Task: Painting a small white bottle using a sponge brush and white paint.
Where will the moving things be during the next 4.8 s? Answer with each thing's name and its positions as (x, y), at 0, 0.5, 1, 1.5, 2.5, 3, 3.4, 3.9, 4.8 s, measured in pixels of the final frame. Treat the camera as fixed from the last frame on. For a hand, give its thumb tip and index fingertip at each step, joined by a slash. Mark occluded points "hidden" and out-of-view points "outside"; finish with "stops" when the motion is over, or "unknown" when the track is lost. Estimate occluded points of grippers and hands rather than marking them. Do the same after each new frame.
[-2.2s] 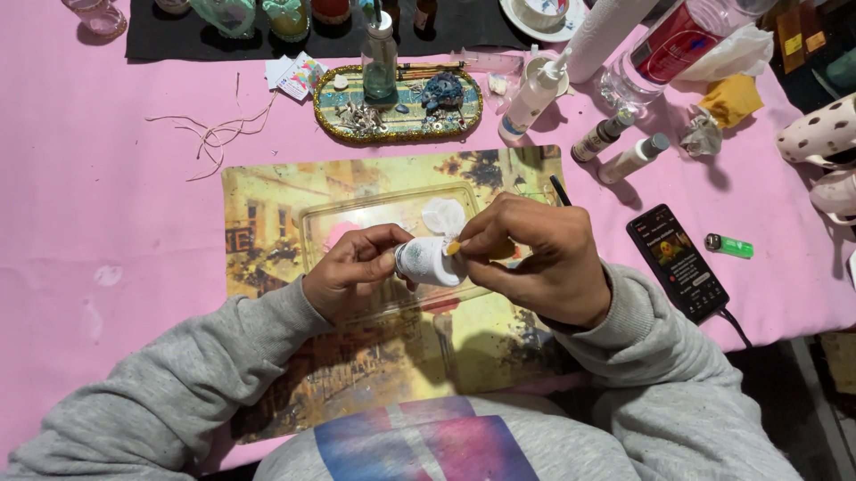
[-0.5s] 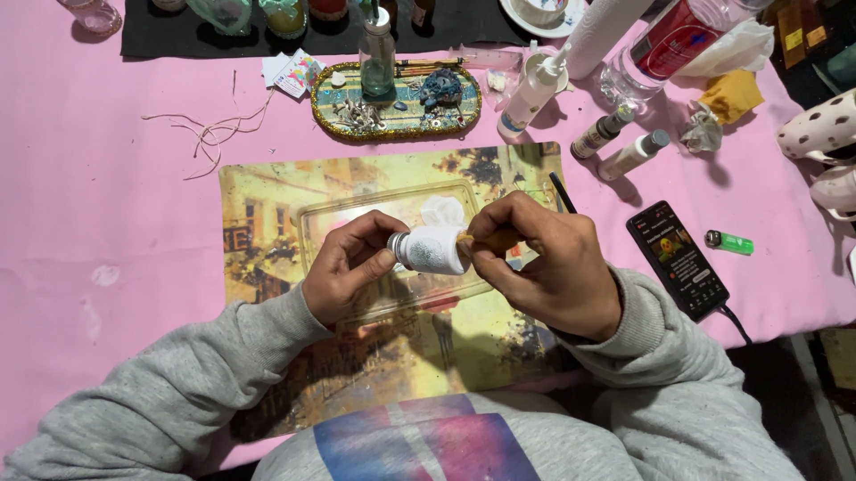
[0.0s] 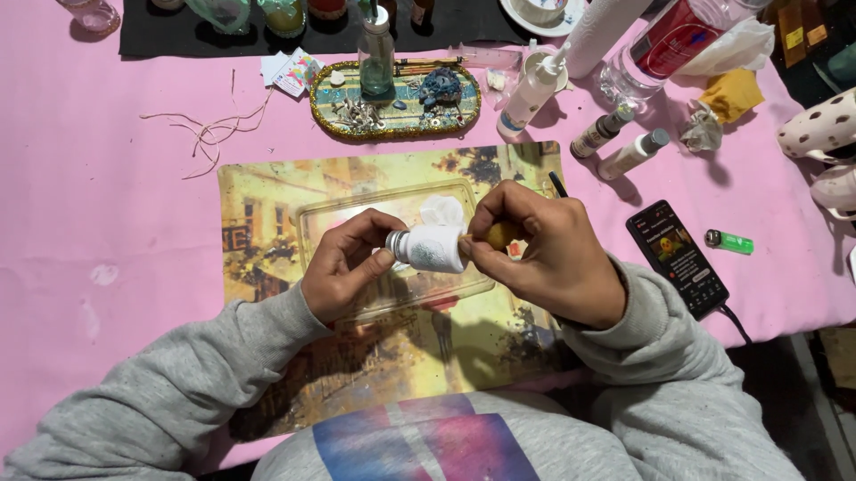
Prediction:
small white painted bottle: (429, 249) (432, 257) (430, 253) (431, 254) (421, 269) (413, 277) (430, 269) (431, 258) (420, 245)
yellow-handled sponge brush: (488, 238) (500, 245) (493, 244) (496, 243) (510, 228) (491, 246) (468, 251) (465, 240) (451, 247)
left hand: (392, 257)/(403, 233) (394, 260)/(408, 237) (394, 259)/(405, 236) (394, 258)/(405, 236) (385, 266)/(413, 248) (382, 277)/(428, 256) (394, 268)/(428, 252) (390, 261)/(417, 245) (382, 253)/(422, 236)
right hand: (468, 250)/(480, 232) (480, 261)/(495, 240) (464, 254)/(483, 237) (469, 253)/(493, 239) (505, 244)/(521, 205) (490, 263)/(489, 232) (487, 257)/(474, 250) (481, 239)/(473, 235) (478, 250)/(463, 240)

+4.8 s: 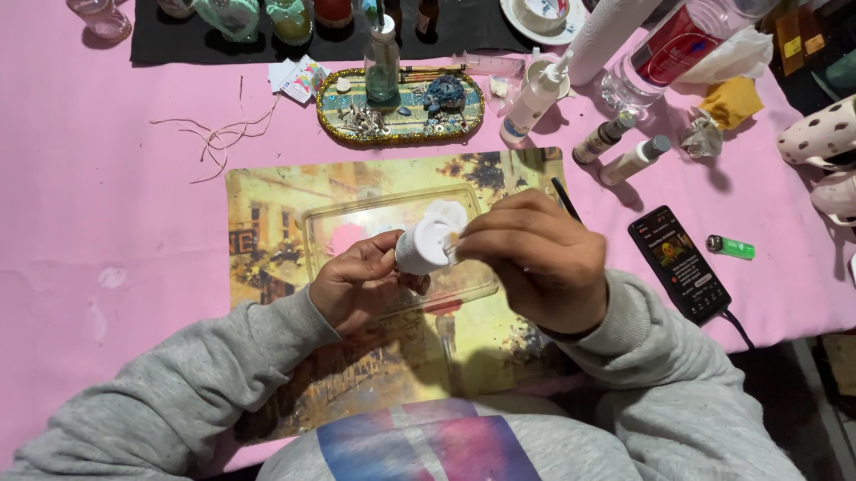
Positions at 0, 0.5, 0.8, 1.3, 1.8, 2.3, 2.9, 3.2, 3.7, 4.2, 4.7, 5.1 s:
small white painted bottle: (424, 247) (435, 265) (435, 260) (423, 229) (420, 227) (422, 229) (420, 234) (420, 232) (418, 231) (417, 227) (422, 232) (427, 222)
yellow-handled sponge brush: (457, 247) (482, 233) (475, 241) (455, 233) (448, 217) (459, 211) (453, 213) (444, 223) (454, 216) (441, 215) (458, 215) (487, 200)
left hand: (387, 254)/(426, 238) (395, 264)/(426, 252) (394, 257)/(418, 244) (387, 246)/(404, 235) (385, 254)/(410, 252) (386, 256)/(412, 265) (390, 261)/(422, 269) (393, 261)/(425, 264) (390, 258)/(417, 267) (389, 256)/(414, 264) (390, 258)/(414, 267) (393, 249)/(391, 232)
right hand: (484, 250)/(469, 240) (503, 231)/(487, 221) (496, 240)/(481, 230) (477, 245)/(464, 232) (472, 225)/(459, 209) (477, 216)/(469, 199) (469, 217)/(466, 206) (473, 227)/(456, 216) (481, 225)/(455, 213) (469, 225)/(451, 208) (471, 221)/(463, 203) (505, 204)/(501, 189)

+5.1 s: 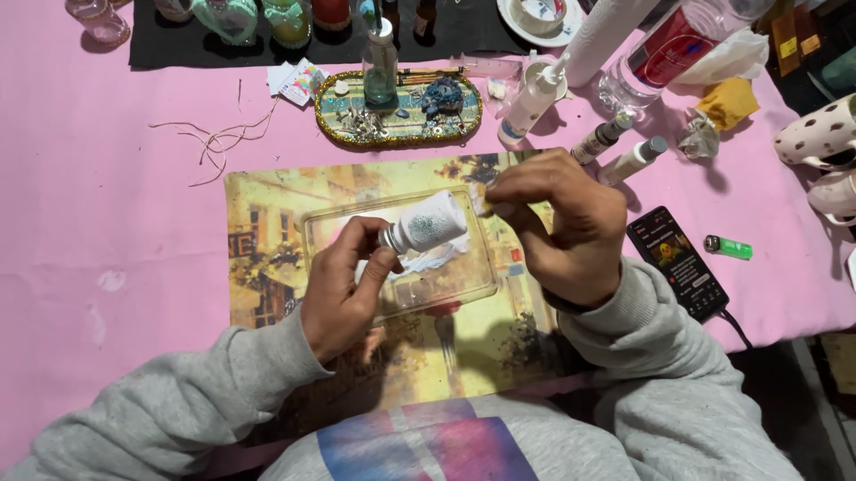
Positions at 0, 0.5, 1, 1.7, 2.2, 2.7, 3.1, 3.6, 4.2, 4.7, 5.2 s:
small white painted bottle: (425, 224) (424, 231) (420, 242) stops
yellow-handled sponge brush: (486, 203) (460, 223) (439, 241) (432, 244) (433, 245) (448, 249) (433, 247) (435, 248) (449, 238) (450, 242) (442, 248)
left hand: (392, 252)/(389, 235) (386, 262)/(382, 227) (386, 267)/(400, 237) (389, 281)/(412, 241) (384, 284)/(409, 241) (385, 287)/(409, 240) (389, 283)/(412, 242) stops
right hand: (503, 206)/(499, 191) (482, 228)/(470, 216) (456, 249)/(443, 239) (462, 254)/(440, 242) (460, 254)/(441, 241) (456, 251)/(454, 229) (442, 252)/(441, 228) (438, 255)/(438, 230) (451, 244)/(458, 220) (452, 244)/(447, 226) (442, 252)/(441, 229)

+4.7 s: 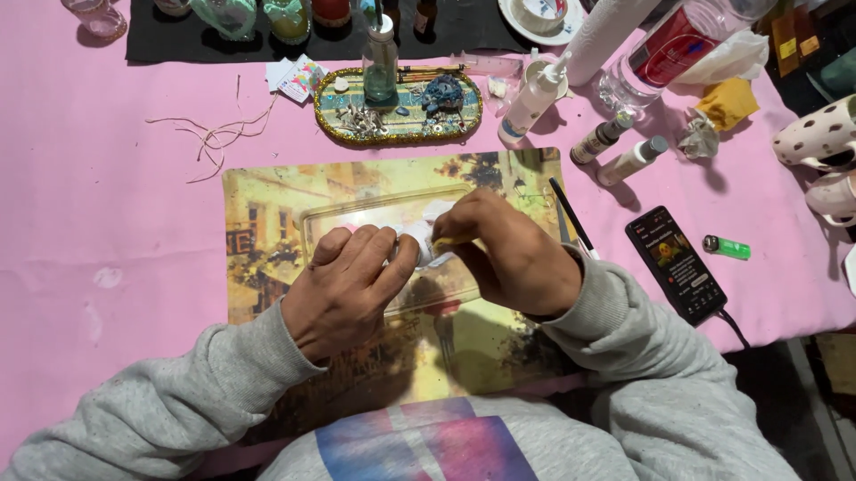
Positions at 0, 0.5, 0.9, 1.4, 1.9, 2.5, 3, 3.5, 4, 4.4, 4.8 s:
small white painted bottle: (419, 239) (417, 238) (431, 247) (435, 258) (435, 254) (430, 249) (429, 245) (420, 245) stops
yellow-handled sponge brush: (449, 242) (441, 249) (485, 217) (474, 245) (488, 248) (492, 250) (492, 246) (443, 251) (467, 254) (471, 256) (439, 263)
right hand: (451, 244)/(447, 226) (441, 252)/(440, 229) (484, 222)/(497, 196) (473, 249)/(479, 226) (485, 255)/(482, 233) (492, 255)/(518, 239) (485, 246)/(504, 229) (456, 260)/(449, 245) (455, 267)/(463, 243) (466, 259)/(469, 230) (450, 270)/(443, 246)

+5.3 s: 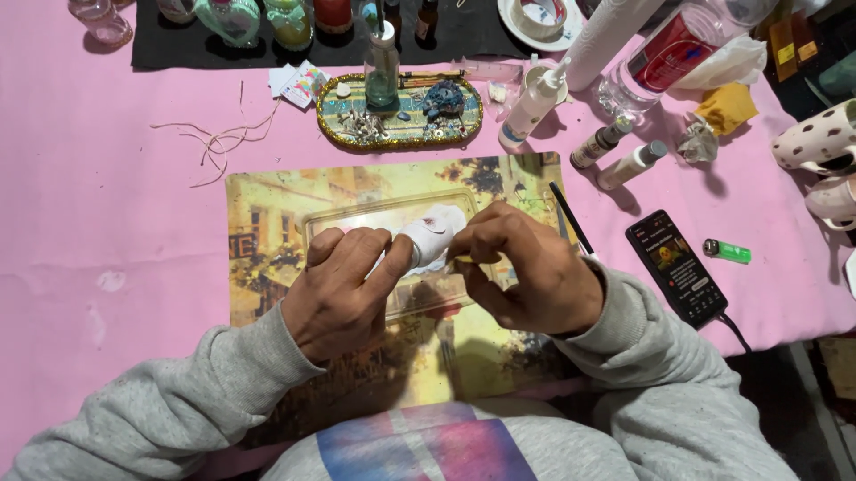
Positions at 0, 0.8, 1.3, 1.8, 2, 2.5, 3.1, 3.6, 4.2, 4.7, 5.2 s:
yellow-handled sponge brush: (463, 258) (473, 229) (470, 226) (467, 226) (467, 231) (471, 237) (452, 241) stops
right hand: (467, 261)/(474, 246) (470, 240)/(495, 208) (461, 235)/(497, 198) (454, 227)/(500, 194) (455, 231)/(495, 198) (455, 232)/(501, 204) (438, 238)/(472, 211) (436, 240)/(467, 211) (436, 237)/(469, 218) (435, 241)/(465, 218) (430, 243)/(461, 225)

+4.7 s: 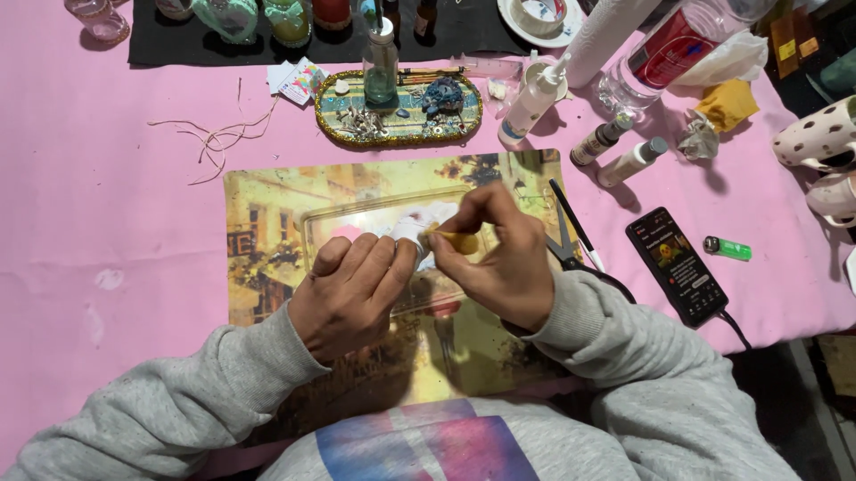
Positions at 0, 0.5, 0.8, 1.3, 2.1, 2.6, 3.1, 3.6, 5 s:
small white painted bottle: (411, 234) (408, 234) (422, 238) (424, 236) (427, 239) (438, 264) (434, 257) (428, 244) (431, 235)
yellow-handled sponge brush: (452, 240) (448, 243) (492, 226) (493, 228) (504, 234) (551, 223) (515, 255) (517, 258) (499, 225)
left hand: (388, 282)/(406, 239) (385, 284)/(402, 239) (384, 272)/(387, 235) (386, 265)/(392, 232) (373, 271)/(399, 245) (381, 276)/(389, 237) (392, 263)/(402, 228) (381, 256)/(397, 226) (380, 249)/(404, 250)
right hand: (433, 241)/(463, 217) (428, 243)/(459, 224) (473, 220)/(513, 199) (479, 227)/(515, 196) (490, 234)/(521, 204) (540, 221)/(593, 204) (501, 266)/(539, 235) (508, 267)/(552, 240) (481, 232)/(503, 207)

